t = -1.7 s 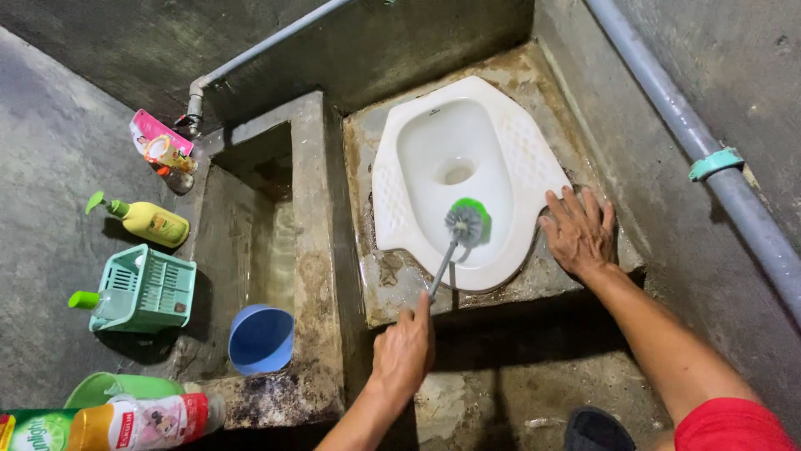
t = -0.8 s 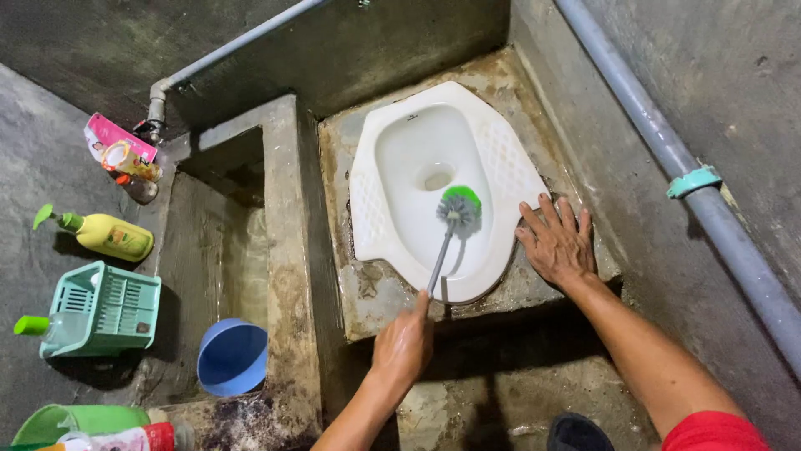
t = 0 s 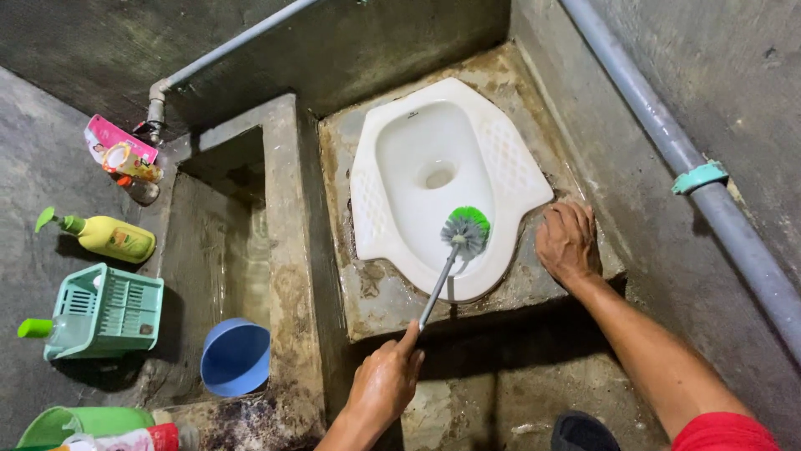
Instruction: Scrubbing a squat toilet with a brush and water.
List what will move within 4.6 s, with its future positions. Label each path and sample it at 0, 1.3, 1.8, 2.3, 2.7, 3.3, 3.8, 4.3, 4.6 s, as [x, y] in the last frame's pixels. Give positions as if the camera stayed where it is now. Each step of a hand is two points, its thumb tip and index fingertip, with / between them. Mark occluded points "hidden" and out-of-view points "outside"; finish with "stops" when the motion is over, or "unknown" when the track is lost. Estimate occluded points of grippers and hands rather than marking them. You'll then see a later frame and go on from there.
green and grey toilet brush: [452, 257] [455, 235] [450, 230] [451, 215] [456, 221] [457, 216] [449, 259] [445, 262] [444, 225]
left hand: [419, 355]/[415, 321] [435, 326]/[428, 299] [440, 310]/[428, 285] [448, 285]/[437, 266] [448, 301]/[439, 277] [450, 289]/[442, 272] [425, 356]/[417, 318] [421, 357]/[413, 320] [427, 297]/[423, 265]

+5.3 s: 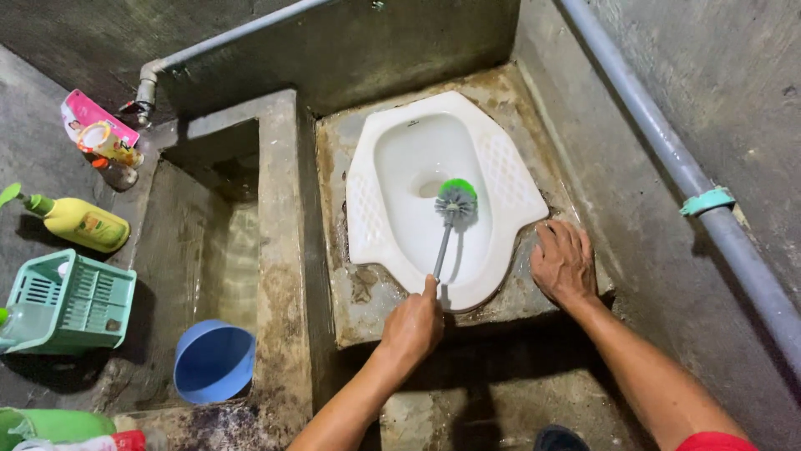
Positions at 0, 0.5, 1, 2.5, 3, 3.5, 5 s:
green and grey toilet brush: [448, 229] [451, 228] [435, 162] [444, 225] [446, 246] [450, 265] [436, 258]
left hand: [432, 309]/[425, 276] [437, 303]/[429, 279] [437, 203]/[429, 192] [433, 293]/[428, 261] [424, 327]/[420, 297] [425, 365]/[417, 327] [410, 346]/[411, 308]

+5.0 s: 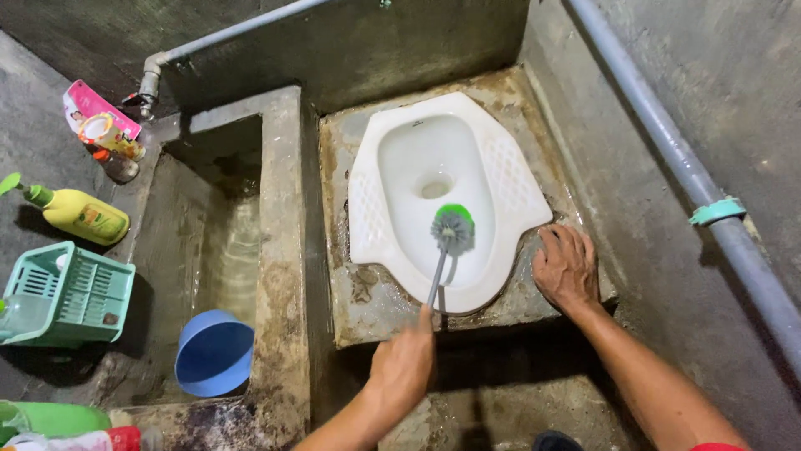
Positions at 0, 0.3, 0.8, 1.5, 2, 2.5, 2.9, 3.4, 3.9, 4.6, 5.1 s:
green and grey toilet brush: [443, 256] [437, 258] [440, 260] [433, 262] [435, 268] [436, 264] [421, 233] [417, 239] [426, 274] [421, 243] [427, 277]
left hand: [415, 343]/[416, 306] [394, 343]/[405, 303] [407, 355]/[409, 313] [396, 342]/[401, 306] [398, 361]/[404, 316] [397, 349]/[405, 314] [403, 299]/[399, 274] [392, 310]/[392, 282] [381, 358]/[388, 322] [398, 312]/[393, 287] [384, 373]/[387, 328]

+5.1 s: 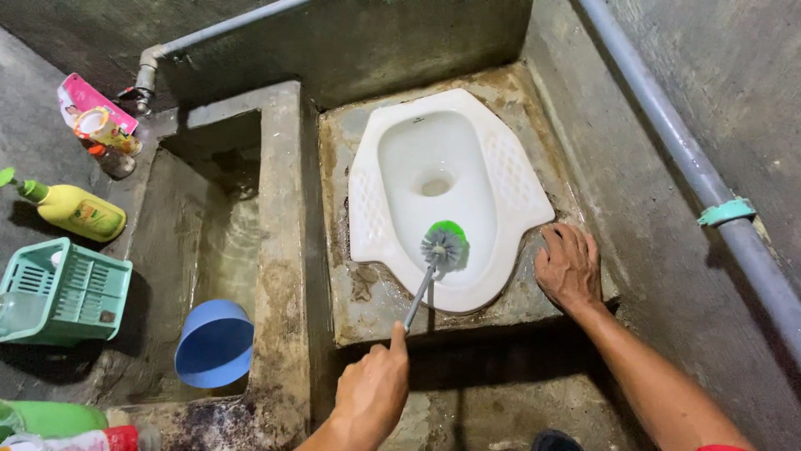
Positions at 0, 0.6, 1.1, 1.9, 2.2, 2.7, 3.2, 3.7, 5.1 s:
green and grey toilet brush: [429, 271] [430, 263] [438, 260] [422, 250] [417, 231] [416, 227] [416, 254] [439, 284] [398, 215]
left hand: [385, 365]/[388, 320] [392, 354]/[394, 314] [397, 347]/[399, 308] [387, 330]/[386, 301] [406, 290]/[400, 280] [400, 290]/[396, 279] [406, 315]/[412, 322] [464, 362]/[441, 386] [336, 304]/[321, 278]
right hand: [544, 251]/[549, 227] [541, 251]/[546, 227] [544, 251]/[549, 227] [541, 252]/[547, 227] [545, 250]/[550, 225] [543, 252]/[550, 228] [491, 263]/[491, 249] [451, 321]/[450, 310] [424, 264]/[429, 238]

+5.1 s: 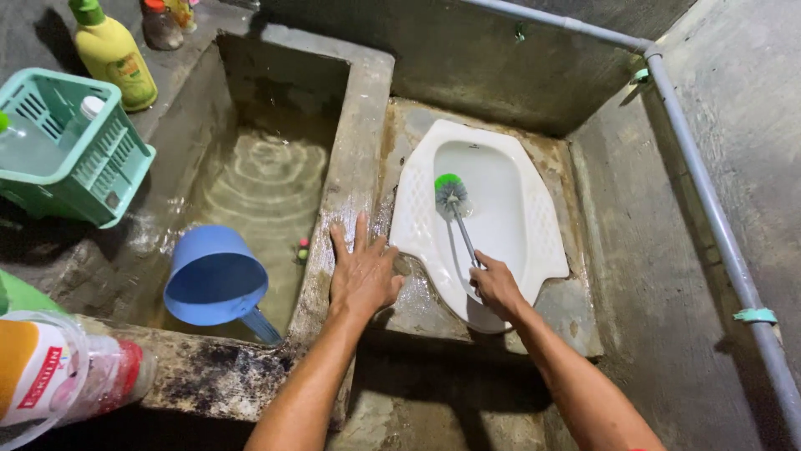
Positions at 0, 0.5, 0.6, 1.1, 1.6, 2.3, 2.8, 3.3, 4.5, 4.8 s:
green and grey toilet brush: [459, 220] [465, 222] [461, 210] [468, 230] [469, 246] [473, 252] [470, 234] [441, 214] [409, 199] [403, 248]
left hand: [402, 281]/[386, 252] [404, 284]/[391, 252] [404, 281]/[391, 249] [408, 283]/[396, 250] [406, 288]/[393, 256] [409, 285]/[395, 251] [399, 261]/[374, 217] [380, 255]/[368, 220] [370, 248]/[369, 222] [368, 253]/[371, 223]
right hand: [475, 273]/[476, 251] [487, 278]/[487, 257] [474, 258]/[474, 238] [486, 283]/[486, 262] [501, 314]/[497, 287] [506, 326]/[505, 299] [506, 316]/[506, 290] [467, 293]/[466, 261] [437, 275]/[433, 246] [437, 338]/[437, 308]

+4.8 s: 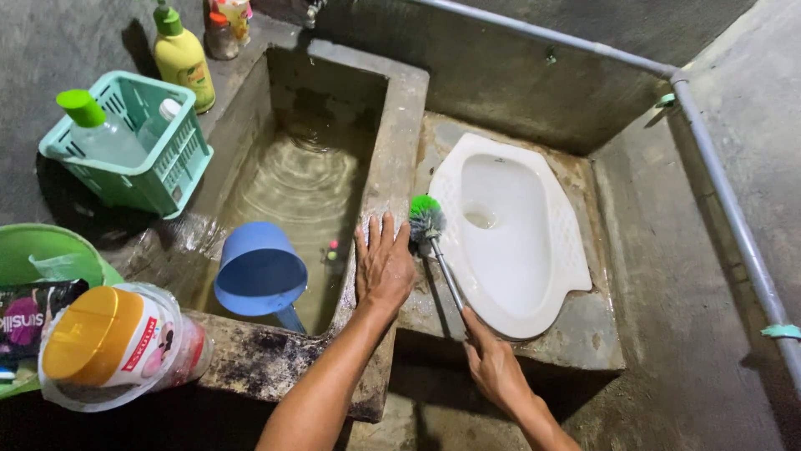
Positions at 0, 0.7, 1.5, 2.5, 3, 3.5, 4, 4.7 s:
green and grey toilet brush: [436, 247] [435, 255] [435, 253] [439, 256] [439, 262] [441, 302] [440, 284] [440, 270]
right hand: [465, 335]/[467, 305] [467, 353]/[466, 313] [470, 348]/[465, 311] [474, 353]/[469, 314] [474, 357]/[472, 319] [500, 423]/[500, 383] [489, 401]/[494, 366] [483, 379]/[485, 348]

